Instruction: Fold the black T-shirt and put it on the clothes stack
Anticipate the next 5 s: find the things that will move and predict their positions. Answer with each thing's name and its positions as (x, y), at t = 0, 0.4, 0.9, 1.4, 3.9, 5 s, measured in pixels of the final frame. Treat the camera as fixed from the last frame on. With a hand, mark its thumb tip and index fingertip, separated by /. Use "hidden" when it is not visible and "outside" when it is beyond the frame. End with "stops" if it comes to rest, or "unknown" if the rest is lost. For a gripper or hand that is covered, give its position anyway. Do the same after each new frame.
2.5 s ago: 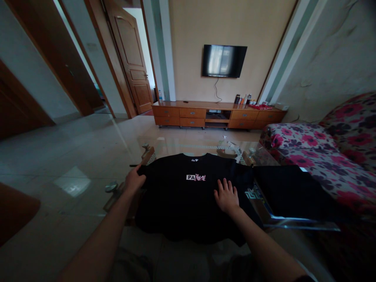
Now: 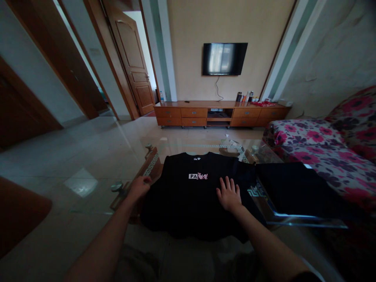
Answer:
left hand: (149, 186)/(152, 181) (168, 186)/(169, 176) (173, 185)/(171, 172) (173, 185)/(171, 173) stops
right hand: (218, 189)/(222, 179) (218, 189)/(222, 179) (235, 177)/(240, 171) (247, 173)/(251, 174) unknown

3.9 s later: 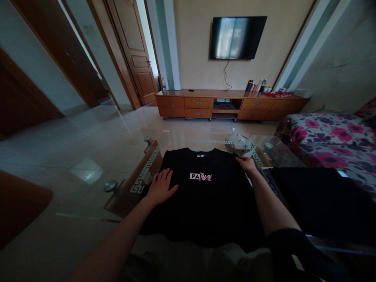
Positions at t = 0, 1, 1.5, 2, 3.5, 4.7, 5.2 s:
black T-shirt with chest logo: hidden (202, 197) (202, 197) (202, 197) (203, 191) (204, 190) (205, 188)
left hand: (176, 185)/(172, 172) (177, 185)/(173, 172) (178, 184)/(174, 171) (179, 183)/(174, 171) (174, 182)/(173, 171) (142, 220)/(129, 236) (148, 228)/(149, 227)

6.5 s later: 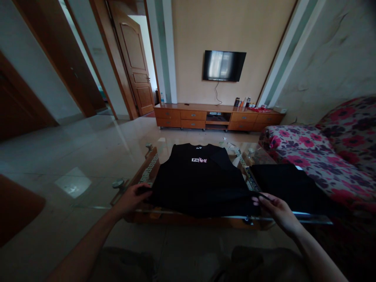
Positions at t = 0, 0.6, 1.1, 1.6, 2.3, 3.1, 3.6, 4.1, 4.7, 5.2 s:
black T-shirt with chest logo: (200, 182) (198, 201) (195, 200) (197, 194) (196, 194) (197, 184) stops
left hand: (153, 192)/(151, 190) (112, 227)/(119, 215) (126, 204)/(132, 196) (152, 179)/(151, 180) (162, 190)/(160, 183) (177, 190)/(179, 180) (192, 204)/(195, 186) (193, 198)/(195, 183) (182, 196)/(181, 181) (166, 194)/(164, 179)
right hand: (261, 199)/(256, 196) (287, 219)/(278, 215) (265, 198)/(260, 197) (242, 180)/(241, 180) (232, 189)/(232, 181) (221, 193)/(223, 183) (203, 196)/(207, 184) (197, 194)/(200, 183) (210, 196)/(209, 185) (235, 200)/(237, 186)

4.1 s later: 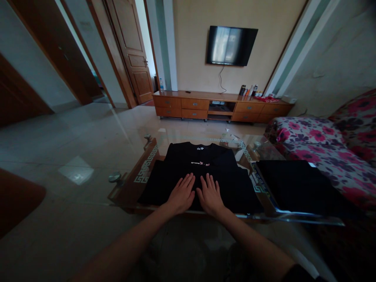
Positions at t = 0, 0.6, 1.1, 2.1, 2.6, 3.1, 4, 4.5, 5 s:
black T-shirt with chest logo: (200, 178) (200, 178) (200, 178) (198, 183) (199, 191) stops
left hand: (194, 193)/(196, 177) (182, 190)/(181, 175) (166, 188)/(163, 173) (166, 165)/(165, 161) (168, 154)/(165, 150) (171, 148)/(169, 144) (151, 176)/(153, 173) (159, 190)/(169, 178) (173, 193)/(178, 186)
right hand: (199, 189)/(201, 177) (211, 191)/(211, 179) (238, 195)/(240, 181) (232, 168)/(237, 161) (233, 158)/(237, 154) unknown

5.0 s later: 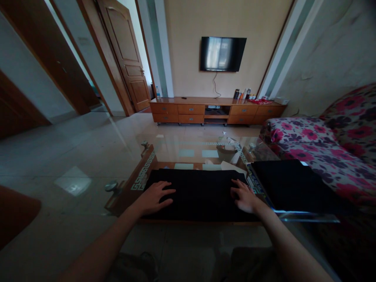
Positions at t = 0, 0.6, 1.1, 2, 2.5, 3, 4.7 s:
left hand: (171, 199)/(176, 191) (193, 179)/(192, 166) (193, 184)/(191, 171) (169, 178)/(160, 166) (189, 191)/(190, 177) (185, 188)/(186, 177) (157, 176)/(152, 173)
right hand: (238, 200)/(234, 198) (197, 174)/(202, 163) (197, 179)/(201, 169) (224, 179)/(232, 170) (206, 193)/(207, 178) (211, 190)/(212, 178) (218, 179)/(219, 172)

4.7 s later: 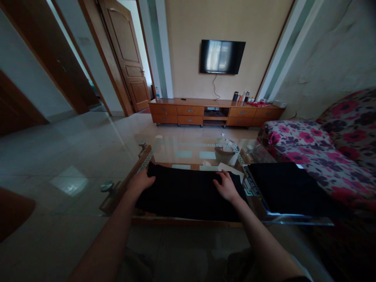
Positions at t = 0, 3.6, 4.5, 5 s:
black T-shirt with chest logo: (190, 193) (207, 197) (206, 199) (194, 209)
left hand: (154, 177)/(149, 174) (210, 225)/(213, 218) (199, 194)/(194, 177) (180, 186)/(177, 177)
right hand: (215, 181)/(216, 174) (227, 187)/(232, 188) (215, 183)/(219, 172) (208, 188)/(211, 177)

